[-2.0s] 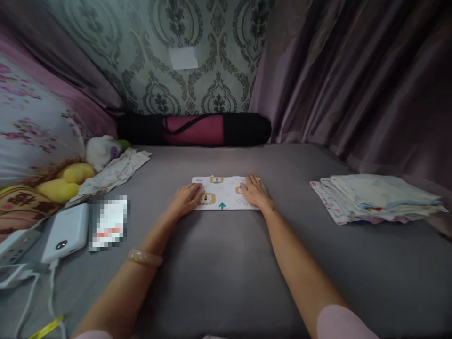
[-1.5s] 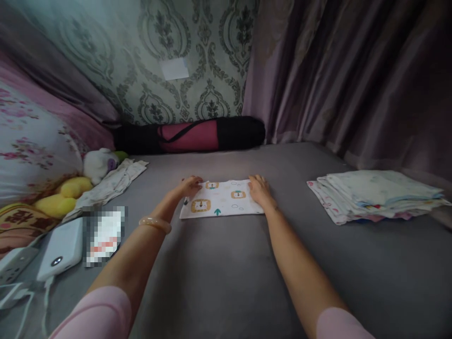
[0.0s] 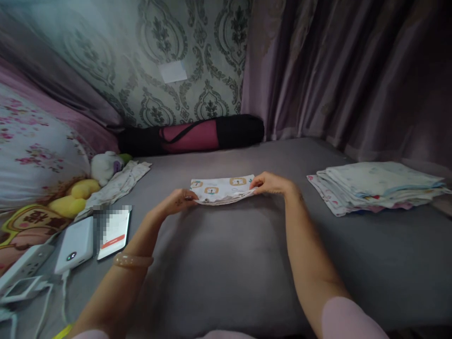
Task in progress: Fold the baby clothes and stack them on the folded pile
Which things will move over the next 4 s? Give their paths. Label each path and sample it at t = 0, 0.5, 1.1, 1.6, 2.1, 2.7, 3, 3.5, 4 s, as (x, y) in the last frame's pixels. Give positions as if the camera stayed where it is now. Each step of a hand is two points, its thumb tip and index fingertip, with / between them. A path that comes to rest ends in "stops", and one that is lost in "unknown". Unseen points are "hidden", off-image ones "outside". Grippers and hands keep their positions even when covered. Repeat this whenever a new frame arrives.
white lion-print baby garment: (223, 190) (223, 193) (214, 193) (214, 193) (214, 193) (211, 195) (209, 195) (203, 196) (210, 195)
left hand: (197, 201)/(199, 201) (204, 202)/(206, 197) (207, 209)/(208, 198) (201, 206)/(202, 197) (193, 204)/(197, 196) (189, 202)/(193, 196) (183, 203)/(188, 196) (178, 201)/(184, 195) (195, 201)/(197, 193)
right hand: (253, 194)/(250, 192) (240, 179)/(240, 176) (236, 185)/(245, 177) (221, 189)/(224, 181) (206, 188)/(211, 180) (194, 189)/(199, 180) (194, 190)/(199, 182) (184, 191)/(191, 181) (212, 185)/(215, 176)

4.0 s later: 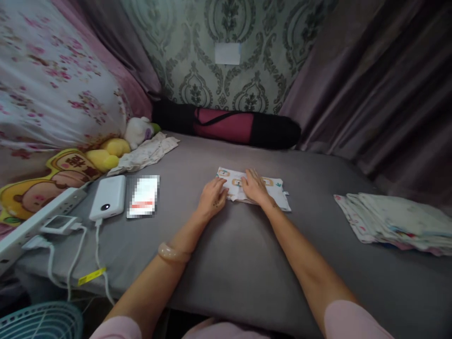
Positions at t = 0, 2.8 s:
white lion-print baby garment: (249, 188) (423, 205)
left hand: (226, 190)/(228, 182) (386, 193)/(378, 175)
right hand: (242, 178)/(245, 171) outside

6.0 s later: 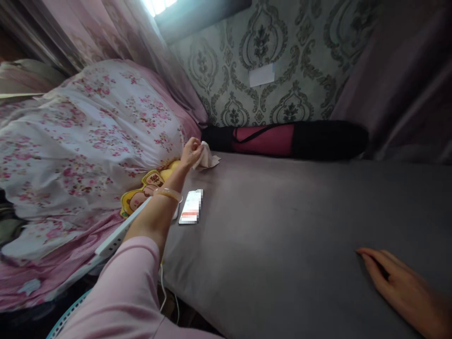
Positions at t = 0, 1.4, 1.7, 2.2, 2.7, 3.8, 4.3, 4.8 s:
pale pink long-sleeved baby shirt: hidden (317, 224) (317, 228) (320, 214) (325, 211) (323, 219) (318, 187) (336, 224)
right hand: (362, 261)/(354, 254) (367, 216)/(365, 211) (315, 210)/(306, 195) (341, 199)/(334, 199) (343, 193)/(340, 198) outside/(451, 172) (446, 177)/(401, 168) outside/(415, 163)

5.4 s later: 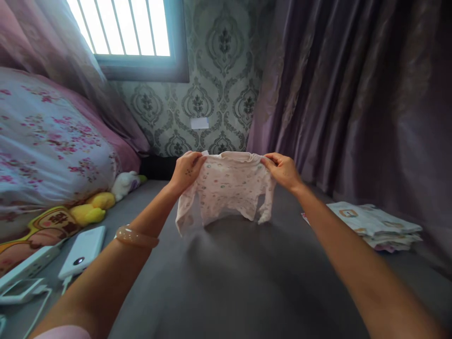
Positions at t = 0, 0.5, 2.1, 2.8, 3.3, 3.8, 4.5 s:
pale pink long-sleeved baby shirt: (227, 185) (226, 205) (223, 232) (228, 224) (227, 220) stops
left hand: (206, 158)/(206, 160) (164, 163)/(171, 152) (221, 203)/(219, 198) (226, 205)/(225, 204) (248, 206)/(249, 204) (252, 210)/(251, 205) (252, 211)/(251, 204)
right hand: (260, 159)/(260, 159) (282, 169)/(281, 160) (227, 205)/(230, 198) (271, 214)/(280, 220) (281, 223)/(277, 219) (303, 217)/(296, 216) (291, 210)/(292, 211)

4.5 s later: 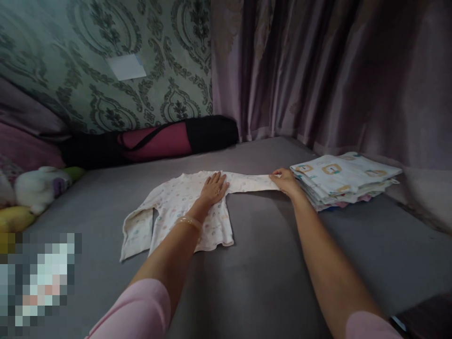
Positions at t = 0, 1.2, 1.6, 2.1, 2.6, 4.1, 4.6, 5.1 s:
pale pink long-sleeved baby shirt: (191, 209) (185, 212) (185, 212) (185, 212) (185, 214) (197, 206) stops
left hand: (227, 185)/(226, 176) (227, 187)/(225, 176) (229, 186)/(226, 176) (216, 176)/(213, 167) (134, 220)/(126, 230) (88, 216)/(89, 217) (94, 207)/(93, 203) (150, 202)/(143, 195)
right hand: (271, 175)/(272, 175) (225, 182)/(233, 176) (254, 184)/(263, 178) (265, 185)/(272, 180) unknown

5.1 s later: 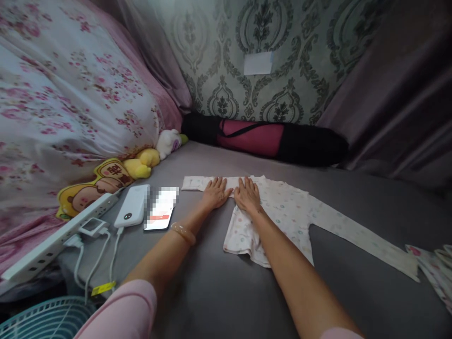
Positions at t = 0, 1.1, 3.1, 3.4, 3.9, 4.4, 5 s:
pale pink long-sleeved baby shirt: (273, 218) (266, 220) (260, 220) stops
left hand: (230, 190)/(225, 181) (229, 237)/(219, 241) (235, 203)/(232, 206) (236, 204)/(235, 200) (252, 226)/(246, 208) (297, 235)/(300, 238) (327, 253)/(315, 242)
right hand: (237, 188)/(241, 179) (313, 266)/(321, 282) unknown

